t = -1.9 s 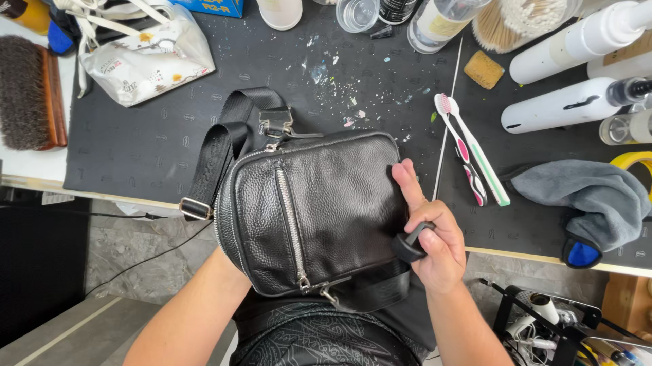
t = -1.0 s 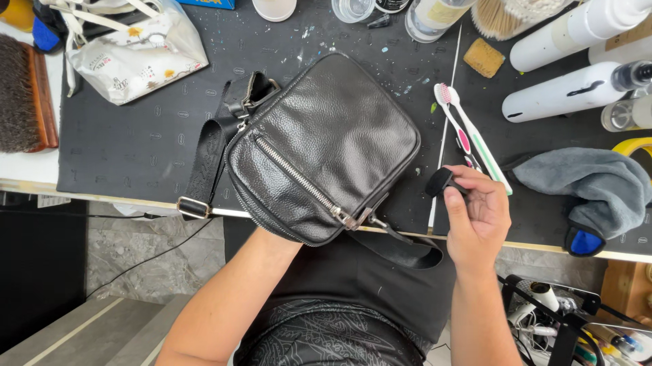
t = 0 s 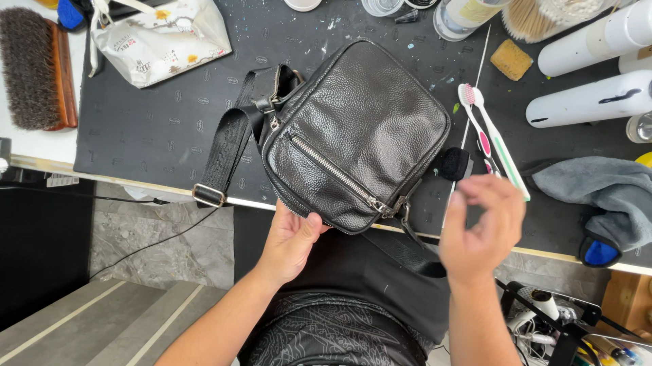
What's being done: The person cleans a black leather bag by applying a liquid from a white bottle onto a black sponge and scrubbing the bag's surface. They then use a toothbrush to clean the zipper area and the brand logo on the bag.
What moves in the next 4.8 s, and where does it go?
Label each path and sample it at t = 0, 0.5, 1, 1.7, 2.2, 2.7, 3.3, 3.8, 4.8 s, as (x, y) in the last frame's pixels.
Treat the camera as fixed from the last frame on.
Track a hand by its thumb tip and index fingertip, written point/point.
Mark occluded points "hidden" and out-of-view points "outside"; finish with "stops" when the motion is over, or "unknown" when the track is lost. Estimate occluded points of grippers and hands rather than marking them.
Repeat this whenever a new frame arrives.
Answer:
black leather bag: (356, 137) (365, 136) (374, 133) (370, 123) (382, 124) (382, 122) (388, 98) (391, 96) (389, 128)
black sponge applicator: (455, 164) (455, 164) (455, 164) (455, 164) (469, 164) (482, 160) hidden hidden (431, 125)
left hand: (314, 215)/(312, 181) (329, 209)/(332, 172) (309, 200)/(326, 166) (279, 178)/(307, 163) (295, 165)/(321, 153) (302, 167)/(329, 155) (312, 170)/(336, 157) (314, 174)/(339, 161) (309, 180)/(334, 162)
right hand: (454, 191)/(463, 185) (375, 236)/(395, 212) (384, 223)/(399, 221) (404, 216)/(425, 194) (482, 174)/(489, 155) (485, 167)/(517, 158) (353, 172)/(323, 160) (350, 167)/(331, 162) (448, 124)/(441, 126)

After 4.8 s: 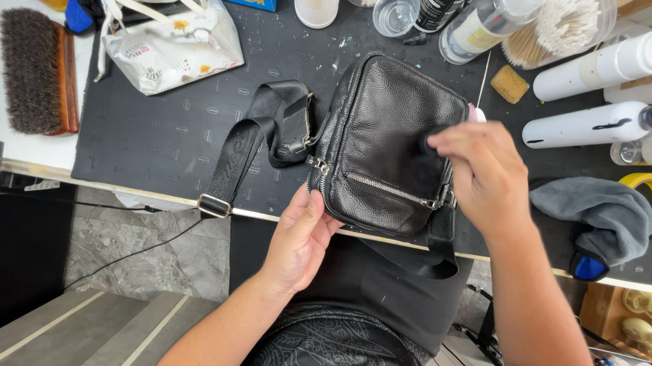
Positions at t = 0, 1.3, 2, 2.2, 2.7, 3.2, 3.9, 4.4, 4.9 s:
black leather bag: (392, 145) (409, 185) (377, 130) (388, 124) (413, 113) (376, 107) (371, 118) (368, 112) (369, 121)
black sponge applicator: (432, 143) (595, 267) (580, 187) outside (478, 197) (418, 261) (613, 218) (546, 184) (505, 190)
left hand: (314, 193)/(338, 175) (383, 208)/(436, 145) (380, 103)/(392, 89) (352, 83)/(384, 59) (319, 103)/(335, 86) (303, 115)/(299, 90) (351, 227)/(341, 192) (314, 242)/(325, 237) (122, 60)/(111, 52)
right hand: (446, 143)/(441, 145) (586, 285)/(552, 245) (586, 203)/(555, 185) outside/(604, 196) (477, 226)/(444, 185) (420, 288)/(393, 234) (598, 253)/(545, 243) (529, 212)/(494, 193) (499, 204)/(492, 187)

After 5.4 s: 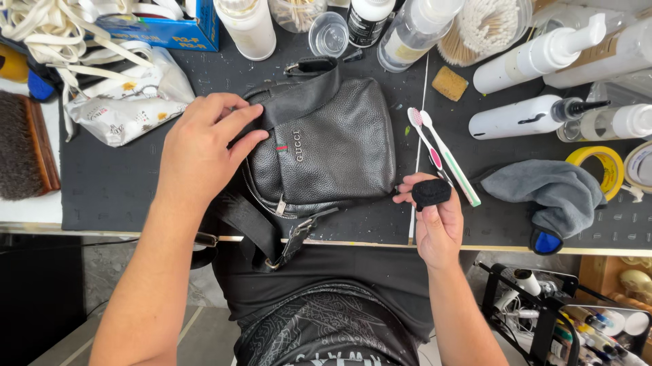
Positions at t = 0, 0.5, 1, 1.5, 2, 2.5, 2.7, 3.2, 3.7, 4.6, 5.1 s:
black leather bag: (321, 142) (297, 141) (286, 141) (335, 183) (327, 178) (333, 176) (341, 176) (349, 177) (352, 182) (337, 156) (346, 163)
black sponge applicator: (431, 192) (440, 161) (345, 41) (481, 122) (440, 127) (426, 113) (452, 117) (532, 144) (498, 157) (479, 122) (501, 112)
left hand: (263, 133)/(257, 110) (154, 37)/(143, 47) (170, 36)/(143, 32) (73, 51)/(49, 49) (148, 118)/(113, 114) (255, 117)/(271, 132) (271, 143)/(273, 141) (289, 205)/(286, 207) (297, 212)/(326, 203) (239, 195)/(246, 180) (174, 203)/(173, 182)
right hand: (431, 203)/(423, 185) (439, 173)/(429, 156) (352, 54)/(338, 50) (472, 141)/(470, 120) (438, 141)/(433, 129) (432, 125)/(417, 126) (457, 127)/(442, 118) (524, 164)/(515, 137) (485, 170)/(487, 153) (472, 140)/(471, 117) (493, 129)/(490, 110)

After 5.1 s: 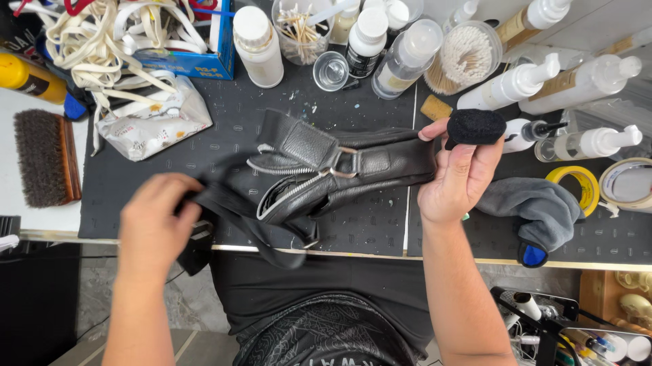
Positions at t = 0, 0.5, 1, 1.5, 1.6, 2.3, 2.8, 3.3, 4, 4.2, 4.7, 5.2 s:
black leather bag: (344, 171) (337, 171) (339, 158) (328, 126) (299, 122) (244, 98) stops
black sponge applicator: (475, 127) (465, 134) (460, 131) (452, 116) (425, 106) (350, 63) (380, 127) (393, 181) (374, 171) (371, 169) stops
white bottle with black nozzle: (520, 132) (520, 132) (520, 132) (520, 132) (520, 132) (520, 132) (520, 132) (520, 132) (507, 139) (466, 157) (460, 146) (457, 145)
left hand: (190, 204)/(192, 184) (187, 167)/(187, 146) (263, 160)/(282, 157) (238, 164)/(258, 132) (206, 171)/(225, 137) (142, 99)/(172, 86) (154, 96)/(165, 91) (381, 191)/(384, 165) (369, 180)/(368, 161) (367, 179)/(365, 163) (364, 181)/(363, 166) (360, 180)/(360, 164)
right hand: (469, 141)/(466, 126) (459, 147)/(452, 133) (454, 149)/(450, 123) (444, 134)/(439, 105) (419, 126)/(418, 92) (354, 81)/(343, 58) (383, 143)/(374, 126) (389, 192)/(386, 175) (470, 153)/(514, 128) (467, 161)/(483, 138) (470, 150)/(442, 140) (462, 147)/(439, 141)

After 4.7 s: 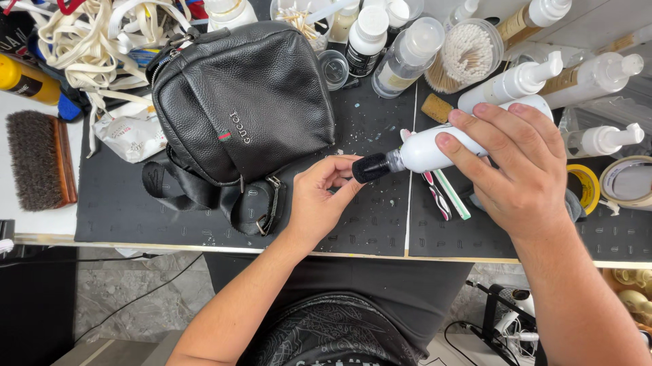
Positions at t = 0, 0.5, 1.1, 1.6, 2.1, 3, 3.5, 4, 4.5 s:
black sponge applicator: (369, 168) (367, 166) (364, 166) (359, 165) (378, 170) (390, 185) (380, 136) (348, 103) (351, 115)
white bottle with black nozzle: (464, 137) (461, 137) (459, 137) (468, 135) (498, 150) (513, 145) stops
left hand: (363, 178)/(363, 163) (360, 178)/(359, 161) (358, 178)/(357, 162) (355, 177)/(352, 163) (369, 183)/(370, 165) (364, 197)/(367, 174) (239, 162)/(225, 157) (238, 164)/(229, 159) (233, 167)/(234, 162)
right hand: (470, 144)/(443, 134) (462, 140)/(439, 135) (459, 140)/(438, 135) (473, 132)/(453, 131) (473, 160)/(526, 137) (384, 198)/(388, 180) (379, 150)/(381, 130) (351, 119)/(347, 95) (354, 133)/(354, 112)

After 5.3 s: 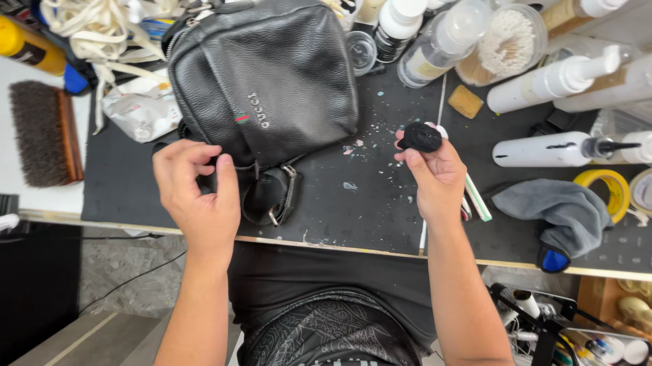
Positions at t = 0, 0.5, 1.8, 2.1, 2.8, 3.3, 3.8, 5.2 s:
black leather bag: (263, 83) (263, 83) (261, 93) (266, 90) (284, 95) (284, 96) (285, 95) (294, 156)
black sponge applicator: (421, 137) (437, 142) (445, 108) stops
pink and black toothbrush: (465, 208) (465, 208) (352, 191) (302, 185) (315, 166) (316, 165) (315, 174) (390, 179)
left hand: (223, 156)/(214, 151) (323, 196)/(320, 188) (210, 147)/(176, 127) (220, 143)/(197, 128) (244, 140)/(240, 113) (245, 139)/(231, 108) (245, 138)/(228, 106) (301, 215)/(295, 202)
right hand: (409, 151)/(414, 131) (428, 154)/(434, 143) (376, 193)/(369, 189) (320, 189)/(316, 177) (330, 169)/(317, 161) (325, 172)/(326, 164) (323, 178)/(319, 171) (336, 233)/(341, 220)

